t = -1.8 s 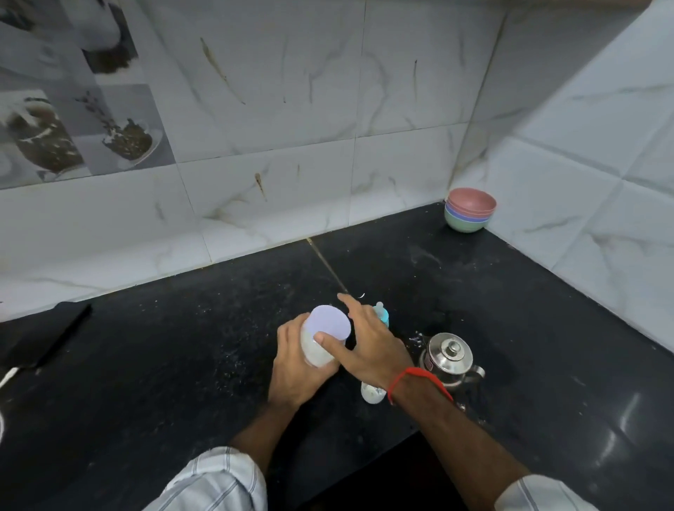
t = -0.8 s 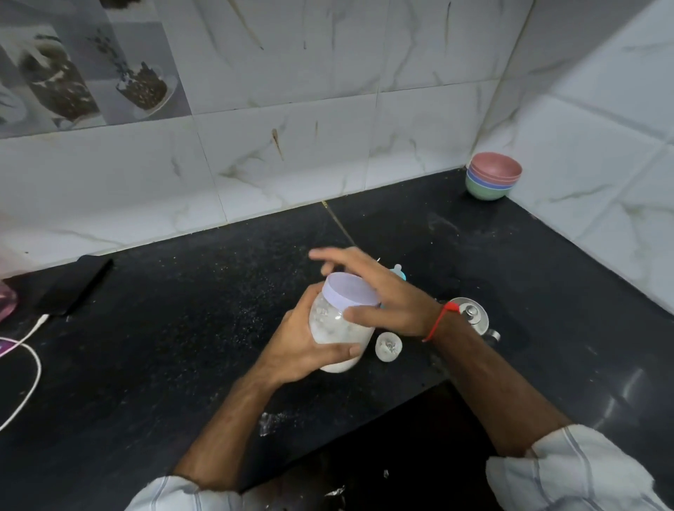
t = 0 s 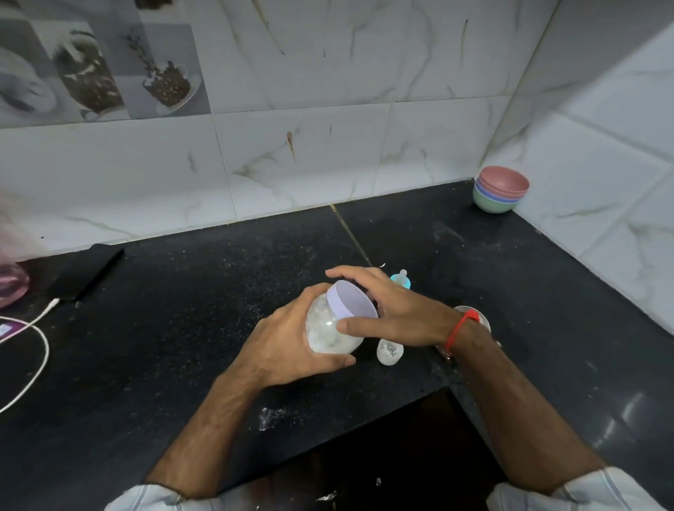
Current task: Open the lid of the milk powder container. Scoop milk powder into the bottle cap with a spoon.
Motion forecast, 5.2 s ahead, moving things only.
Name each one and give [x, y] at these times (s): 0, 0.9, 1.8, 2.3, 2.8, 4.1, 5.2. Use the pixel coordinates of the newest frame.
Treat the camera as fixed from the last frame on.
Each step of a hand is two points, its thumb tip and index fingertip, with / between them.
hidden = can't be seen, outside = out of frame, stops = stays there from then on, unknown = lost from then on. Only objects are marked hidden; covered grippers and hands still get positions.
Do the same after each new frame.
clear milk powder jar: [331, 326] [305, 326] [347, 342] [346, 336] [333, 335] [332, 334] [336, 338]
lavender jar lid: [353, 302] [329, 388] stops
small pale plastic spoon: hidden [322, 311] [356, 316] [373, 318] [416, 320] [408, 341] [404, 349]
left hand: [353, 367]/[336, 285] [331, 367]/[296, 292] [365, 383]/[342, 306] [365, 375]/[338, 298] [355, 372]/[325, 301] [355, 370]/[324, 300] [357, 373]/[331, 304]
right hand: [342, 324]/[326, 273] [337, 351]/[341, 342] [358, 336]/[369, 332] [393, 309]/[394, 319] [431, 334]/[437, 336] [416, 357]/[420, 357] [409, 362]/[414, 363]

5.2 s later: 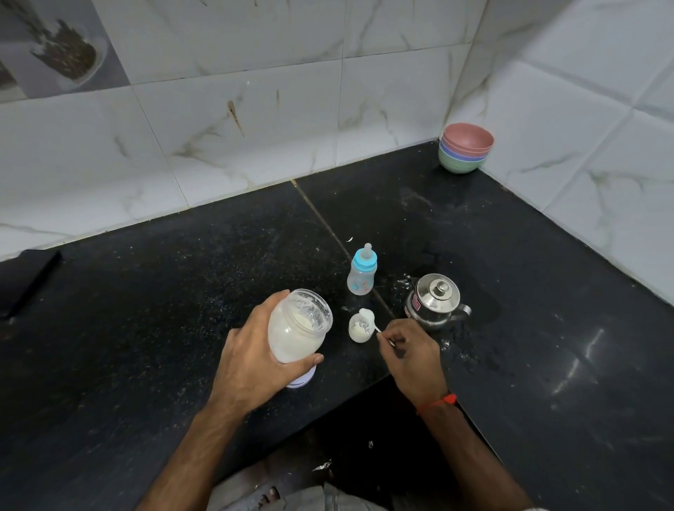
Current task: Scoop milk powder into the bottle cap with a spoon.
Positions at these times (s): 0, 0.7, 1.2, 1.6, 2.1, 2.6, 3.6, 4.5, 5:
clear milk powder jar: [298, 327] [302, 330] [309, 335] [313, 337] [323, 342] [314, 340] [326, 352] [310, 343] [305, 342]
small pale plastic spoon: [374, 326] [372, 297] [328, 308] [335, 329] [337, 325] [377, 306] hidden [383, 318] [371, 324]
left hand: [323, 360]/[289, 291] [329, 367]/[296, 294] [336, 373]/[302, 297] [338, 379]/[306, 300] [344, 382]/[313, 303] [341, 377]/[302, 304] [348, 393]/[321, 314] [334, 381]/[296, 306] [329, 378]/[295, 305]
right hand: [381, 338]/[385, 339] [387, 315]/[392, 313] [347, 328]/[351, 326] [349, 331]/[353, 327] [352, 324]/[357, 325] [399, 316]/[399, 315] [341, 353]/[344, 353] [394, 325]/[400, 328] [383, 339]/[386, 336]

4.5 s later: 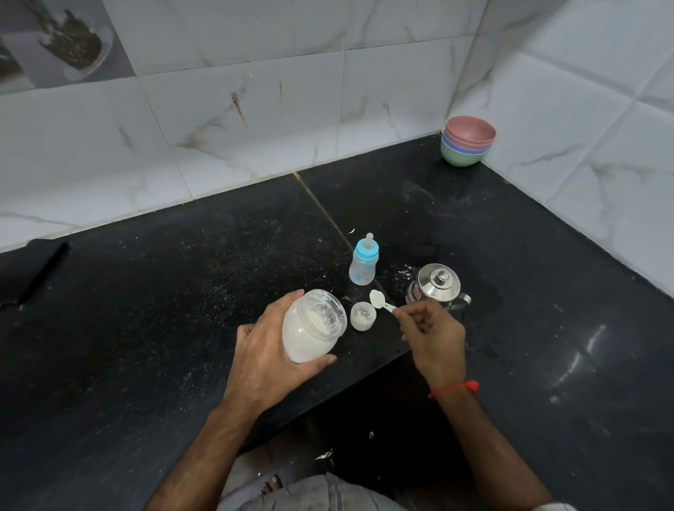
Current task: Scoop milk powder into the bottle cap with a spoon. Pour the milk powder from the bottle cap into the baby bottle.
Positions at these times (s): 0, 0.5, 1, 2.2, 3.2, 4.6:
clear milk powder jar: [313, 327] [308, 326] [311, 324] [270, 281] [281, 286] [281, 286]
small pale plastic spoon: [384, 305] [372, 311] [383, 305] [276, 275] [288, 278] [288, 278]
clear baby bottle: [362, 270] [362, 270] [362, 270] [362, 270] [338, 309] [328, 327]
blue ring with nipple: [368, 248] [368, 248] [368, 248] [368, 248] [350, 272] [401, 273]
left hand: [336, 364]/[299, 292] [332, 362]/[298, 291] [335, 360]/[300, 289] [299, 303]/[255, 263] [360, 307]/[345, 277] [354, 344]/[338, 307]
right hand: [396, 312]/[401, 314] [385, 326]/[387, 323] [395, 314]/[399, 314] [379, 290]/[379, 283] [327, 292]/[343, 271] [387, 282]/[403, 252]

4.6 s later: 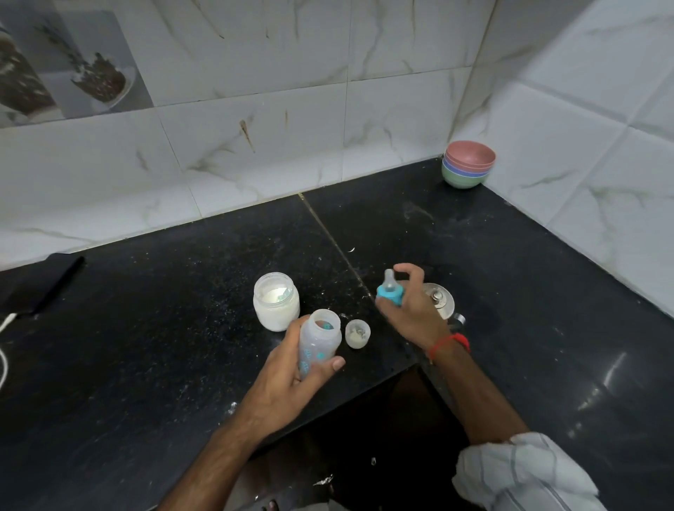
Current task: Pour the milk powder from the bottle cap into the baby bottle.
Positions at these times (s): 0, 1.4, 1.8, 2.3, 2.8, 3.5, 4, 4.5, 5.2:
clear bottle cap: [357, 334] [361, 328] [366, 318] [364, 314] [370, 304] [376, 305] stops
clear baby bottle: [318, 342] [317, 349] [328, 348] [336, 345] [347, 339] [355, 340] [360, 338] stops
blue ring with nipple: [390, 291] [357, 300] stops
left hand: [339, 359]/[326, 322] [337, 364]/[321, 327] [346, 365]/[330, 329] [353, 363]/[338, 324] [366, 354]/[347, 316] [374, 357]/[356, 315] [377, 355]/[359, 315] stops
right hand: [379, 300]/[395, 270] [351, 337]/[362, 315] [356, 338]/[367, 299] [359, 336]/[359, 296] [370, 325]/[357, 290] [373, 330]/[361, 294] [376, 320]/[367, 290] [380, 320]/[364, 294] [376, 321]/[361, 299]

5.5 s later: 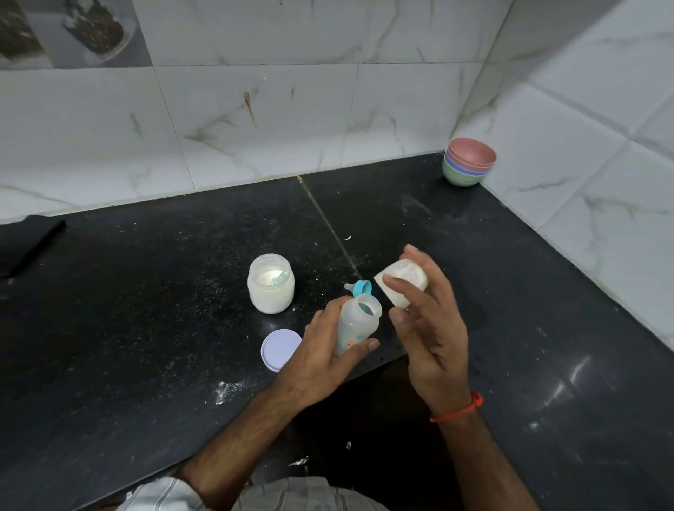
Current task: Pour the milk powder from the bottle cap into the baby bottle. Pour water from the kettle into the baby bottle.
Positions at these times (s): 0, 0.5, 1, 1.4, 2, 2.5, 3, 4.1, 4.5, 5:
clear bottle cap: [401, 281] [390, 284] [388, 285] [394, 281] [389, 286] [397, 287] [362, 299] [348, 307] stops
clear baby bottle: [357, 322] [357, 324] [354, 323] [354, 324] [354, 324] [339, 325] [310, 320] [328, 326] [343, 333] [355, 331]
small steel kettle: [437, 298] [437, 298] [437, 298] [437, 298] [437, 298] [437, 298] [437, 298] [437, 298] [440, 299] [467, 309]
left hand: [376, 341]/[358, 299] [375, 343]/[360, 301] [373, 343]/[355, 302] [374, 343]/[355, 301] [374, 340]/[356, 300] [355, 343]/[339, 304] [334, 334]/[314, 299] [348, 341]/[330, 307] [363, 350]/[344, 314] [374, 349]/[357, 314]
right hand: [391, 304]/[378, 279] [383, 304]/[370, 281] [385, 303]/[376, 274] [389, 304]/[378, 277] [388, 310]/[367, 291] [390, 302]/[406, 263] [355, 304]/[372, 282] [449, 303]/[458, 298] [441, 309]/[438, 321] [459, 304]/[454, 306]

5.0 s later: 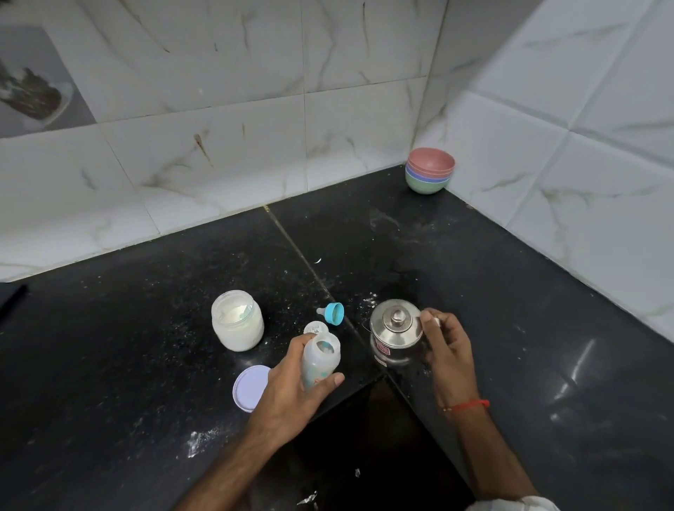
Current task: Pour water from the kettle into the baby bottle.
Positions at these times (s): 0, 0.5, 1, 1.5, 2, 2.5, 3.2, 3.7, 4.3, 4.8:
clear baby bottle: [320, 359] [339, 361] [343, 366] [343, 367] [345, 368] [342, 371] [340, 377] [340, 376] [340, 368] [322, 350]
small steel kettle: [396, 331] [386, 348] [372, 364] [369, 368] [370, 366] [370, 357] [374, 352] [371, 349] [371, 349] [393, 326]
left hand: [341, 376]/[320, 341] [362, 376]/[343, 337] [364, 384]/[349, 342] [362, 383]/[346, 343] [366, 384]/[350, 344] [360, 385]/[341, 345] [357, 394]/[343, 355] [358, 392]/[344, 354] [359, 380]/[344, 342] [346, 366]/[326, 327]
right hand: [423, 316]/[417, 318] [407, 304]/[409, 308] [389, 309]/[400, 317] [387, 312]/[398, 319] [390, 312]/[399, 317] [390, 308]/[400, 311] [393, 304]/[401, 309] [387, 308]/[396, 311] [390, 311]/[396, 319] [426, 310]/[426, 321]

